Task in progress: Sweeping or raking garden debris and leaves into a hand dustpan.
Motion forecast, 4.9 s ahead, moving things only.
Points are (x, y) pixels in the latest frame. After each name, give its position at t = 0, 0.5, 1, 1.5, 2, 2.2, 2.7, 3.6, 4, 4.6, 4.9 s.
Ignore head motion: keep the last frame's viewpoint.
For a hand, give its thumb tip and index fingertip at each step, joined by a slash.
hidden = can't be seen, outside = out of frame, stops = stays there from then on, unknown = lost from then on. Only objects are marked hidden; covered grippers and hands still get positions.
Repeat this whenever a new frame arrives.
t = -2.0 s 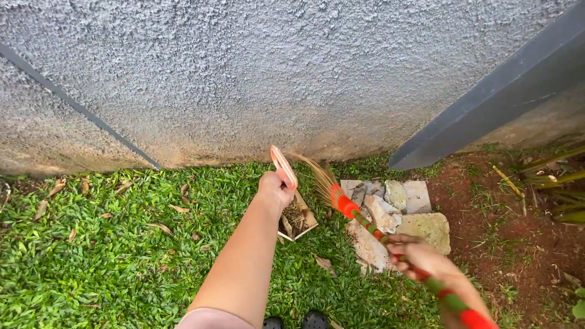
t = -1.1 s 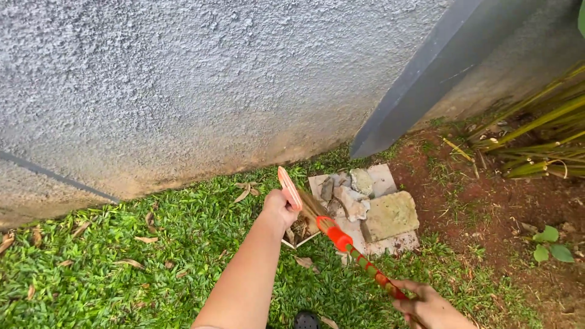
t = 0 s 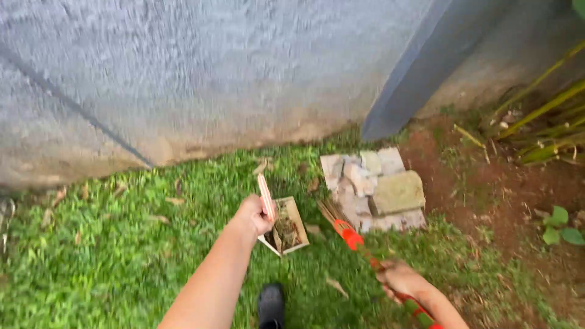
cream dustpan with long orange handle: (283, 225) (289, 246) (309, 242) (312, 243) (307, 238) (308, 238) (311, 240) (290, 209) (284, 208) (282, 213) (284, 215)
stick broom with red and green handle: (364, 251) (367, 266) (377, 273) (365, 273) (357, 267) (379, 264) (371, 269) (353, 247) (334, 231) (317, 226) (338, 232)
clump of dry leaves and garden debris: (284, 232) (286, 256) (306, 251) (309, 250) (306, 246) (306, 246) (310, 247) (289, 216) (285, 212) (281, 217) (284, 218)
left hand: (265, 204)/(268, 201) (272, 221)/(273, 217) (295, 218)/(300, 214) (300, 209)/(305, 204) (290, 211)/(297, 206) (289, 211)/(296, 206) (289, 209)/(297, 204) (281, 171)/(282, 165) (267, 169)/(269, 166) (274, 170)/(276, 167) (269, 181)/(273, 175)
right hand: (380, 283)/(376, 278) (411, 309)/(402, 295) (412, 313)/(406, 301) (386, 314)/(384, 296) (375, 299)/(373, 285) (426, 309)/(420, 294) (405, 310)/(399, 293) (391, 294)/(383, 277) (343, 259)/(339, 249) (328, 242)/(328, 241) (357, 258)/(346, 245)

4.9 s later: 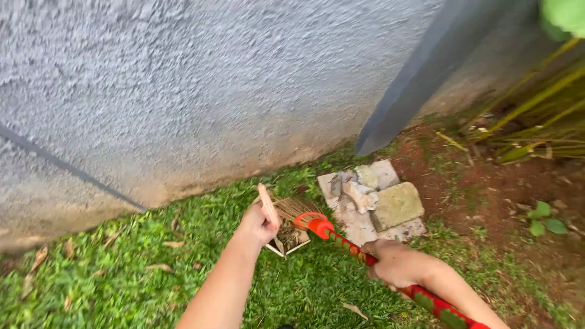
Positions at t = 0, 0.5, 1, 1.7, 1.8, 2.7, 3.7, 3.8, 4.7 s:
cream dustpan with long orange handle: (286, 232) (359, 232) outside outside outside outside hidden hidden hidden
stick broom with red and green handle: (349, 247) (460, 290) outside outside outside hidden hidden hidden hidden
clump of dry leaves and garden debris: (287, 236) (358, 235) outside outside outside outside hidden hidden hidden
left hand: (266, 200)/(269, 193) (360, 197)/(357, 189) outside outside outside outside unknown
right hand: (372, 270)/(358, 258) (469, 321)/(465, 321) outside unknown

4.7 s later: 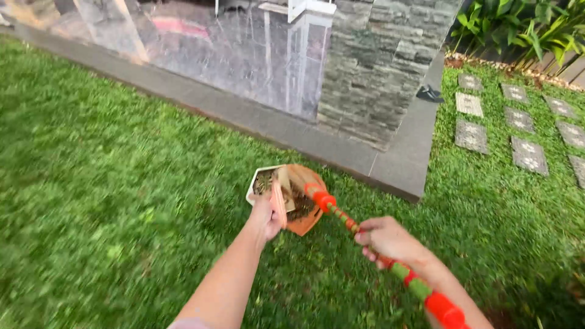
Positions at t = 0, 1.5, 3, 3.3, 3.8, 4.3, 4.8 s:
cream dustpan with long orange handle: (270, 187) (298, 155) hidden hidden hidden hidden hidden
stick broom with red and green handle: (346, 218) (348, 213) outside hidden hidden hidden hidden
clump of dry leaves and garden debris: (265, 182) (295, 193) hidden hidden hidden hidden hidden
left hand: (270, 193)/(279, 194) (312, 224)/(303, 225) outside unknown
right hand: (357, 237)/(354, 237) (355, 226)/(352, 222) outside unknown

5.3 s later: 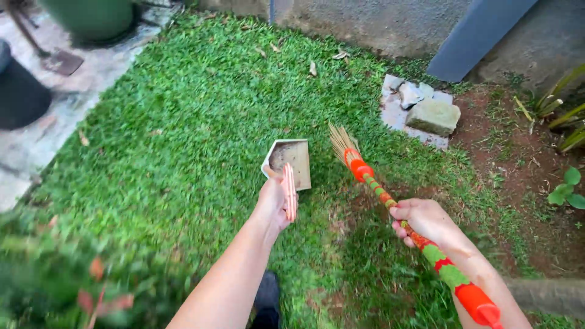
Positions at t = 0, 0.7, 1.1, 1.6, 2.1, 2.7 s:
cream dustpan with long orange handle: (288, 164) (331, 153) (327, 154) (325, 126) (346, 70) (371, 84)
stick broom with red and green handle: (382, 195) (390, 164) (381, 149) (377, 126) (404, 118) (387, 104)
left hand: (284, 174)/(293, 176) (330, 126)/(331, 122) (318, 120)/(323, 116) (318, 100)/(320, 96) (338, 62)/(341, 58) (367, 69)/(372, 67)
right hand: (394, 210)/(392, 212) (394, 177)/(393, 180) (404, 166)/(399, 168) (391, 139)/(386, 142) (405, 128)/(405, 130) (388, 107)/(387, 109)

